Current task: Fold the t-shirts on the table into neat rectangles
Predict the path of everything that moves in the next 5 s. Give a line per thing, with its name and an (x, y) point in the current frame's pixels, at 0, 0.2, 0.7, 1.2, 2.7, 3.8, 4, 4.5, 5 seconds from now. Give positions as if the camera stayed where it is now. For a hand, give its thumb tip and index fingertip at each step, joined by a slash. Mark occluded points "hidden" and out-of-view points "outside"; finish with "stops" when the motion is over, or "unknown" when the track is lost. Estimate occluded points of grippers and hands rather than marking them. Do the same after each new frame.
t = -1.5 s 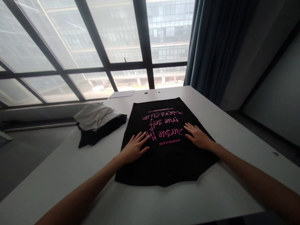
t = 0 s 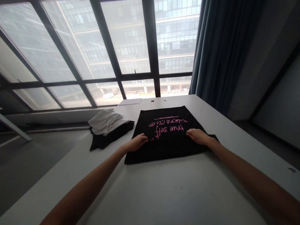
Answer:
black t-shirt with pink lettering: (168, 134) (167, 134) (169, 134) (169, 132) (168, 127) stops
left hand: (149, 141)/(147, 145) (145, 141)/(145, 141) (137, 151)/(134, 153) (136, 142)/(134, 142) (140, 129)/(140, 128) (169, 132)/(167, 127) (158, 125)/(158, 122) (140, 130)/(138, 130) (139, 127)/(138, 127)
right hand: (188, 134)/(188, 138) (192, 134)/(191, 134) (205, 136)/(209, 141) (204, 131)/(205, 131) (195, 122)/(196, 122) (169, 130)/(169, 125) (181, 120)/(180, 117) (195, 122)/(196, 123) (196, 118)/(196, 117)

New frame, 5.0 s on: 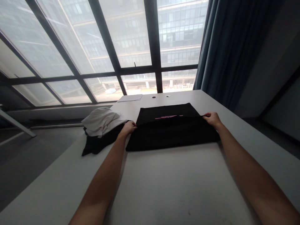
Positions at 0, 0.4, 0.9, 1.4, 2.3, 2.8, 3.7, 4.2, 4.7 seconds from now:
left hand: (138, 128)/(137, 128) (157, 125)/(157, 120) (165, 130)/(163, 126) (149, 129)/(147, 126) (150, 133)/(149, 127) stops
right hand: (203, 117)/(204, 116) (186, 120)/(186, 116) (183, 124)/(184, 118) (197, 123)/(198, 120) (194, 123)/(195, 118) unknown

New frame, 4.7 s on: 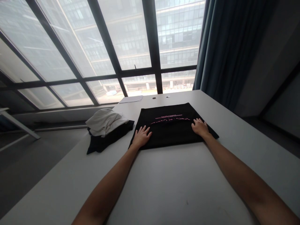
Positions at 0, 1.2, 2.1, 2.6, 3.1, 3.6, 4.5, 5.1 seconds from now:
black t-shirt with pink lettering: (170, 126) (170, 126) (170, 126) (170, 126) (170, 126) (169, 126) (174, 145) (175, 144)
right hand: (192, 123)/(194, 120) (172, 131)/(171, 125) (191, 123)/(194, 119) (185, 123)/(186, 117) (185, 125)/(184, 121) (210, 143)/(204, 138) unknown

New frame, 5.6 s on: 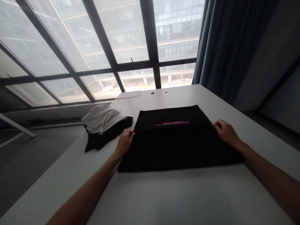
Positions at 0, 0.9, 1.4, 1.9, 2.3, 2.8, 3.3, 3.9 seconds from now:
left hand: (135, 134)/(134, 136) (164, 156)/(167, 144) (179, 163)/(180, 147) (172, 153)/(173, 141) (158, 143)/(158, 134) (152, 142)/(153, 133) (139, 159)/(144, 148) (121, 175)/(128, 166)
right hand: (212, 125)/(214, 128) (184, 156)/(180, 142) (189, 147)/(187, 135) (204, 135)/(206, 128) (204, 136)/(206, 128) (204, 136)/(204, 127) (215, 154)/(209, 141) (236, 166)/(228, 155)

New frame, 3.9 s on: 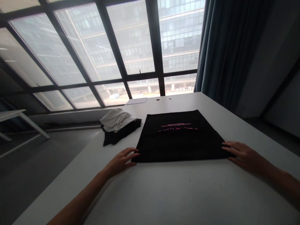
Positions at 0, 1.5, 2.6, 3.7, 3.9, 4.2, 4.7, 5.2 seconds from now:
left hand: (134, 163)/(140, 155) (135, 158)/(139, 153) (125, 142)/(126, 140) (145, 121)/(144, 123) (146, 122)/(145, 124) (151, 120)/(149, 117) (175, 125)/(173, 121) unknown
right hand: (230, 158)/(223, 149) (234, 152)/(228, 148) (251, 133)/(248, 131) (205, 115)/(204, 116) (205, 117)/(204, 118) (198, 115)/(199, 114) (176, 123)/(176, 119) (193, 118)/(196, 114)

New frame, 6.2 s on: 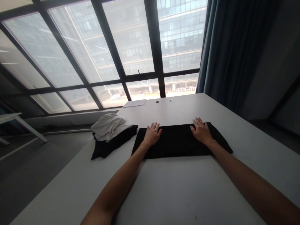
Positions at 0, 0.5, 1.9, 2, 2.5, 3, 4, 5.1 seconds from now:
left hand: (162, 130)/(160, 125) (177, 141)/(175, 132) (163, 132)/(161, 126) (168, 132)/(165, 126) (178, 134)/(175, 127) (181, 133)/(178, 128) stops
right hand: (192, 127)/(194, 121) (180, 136)/(179, 128) unknown

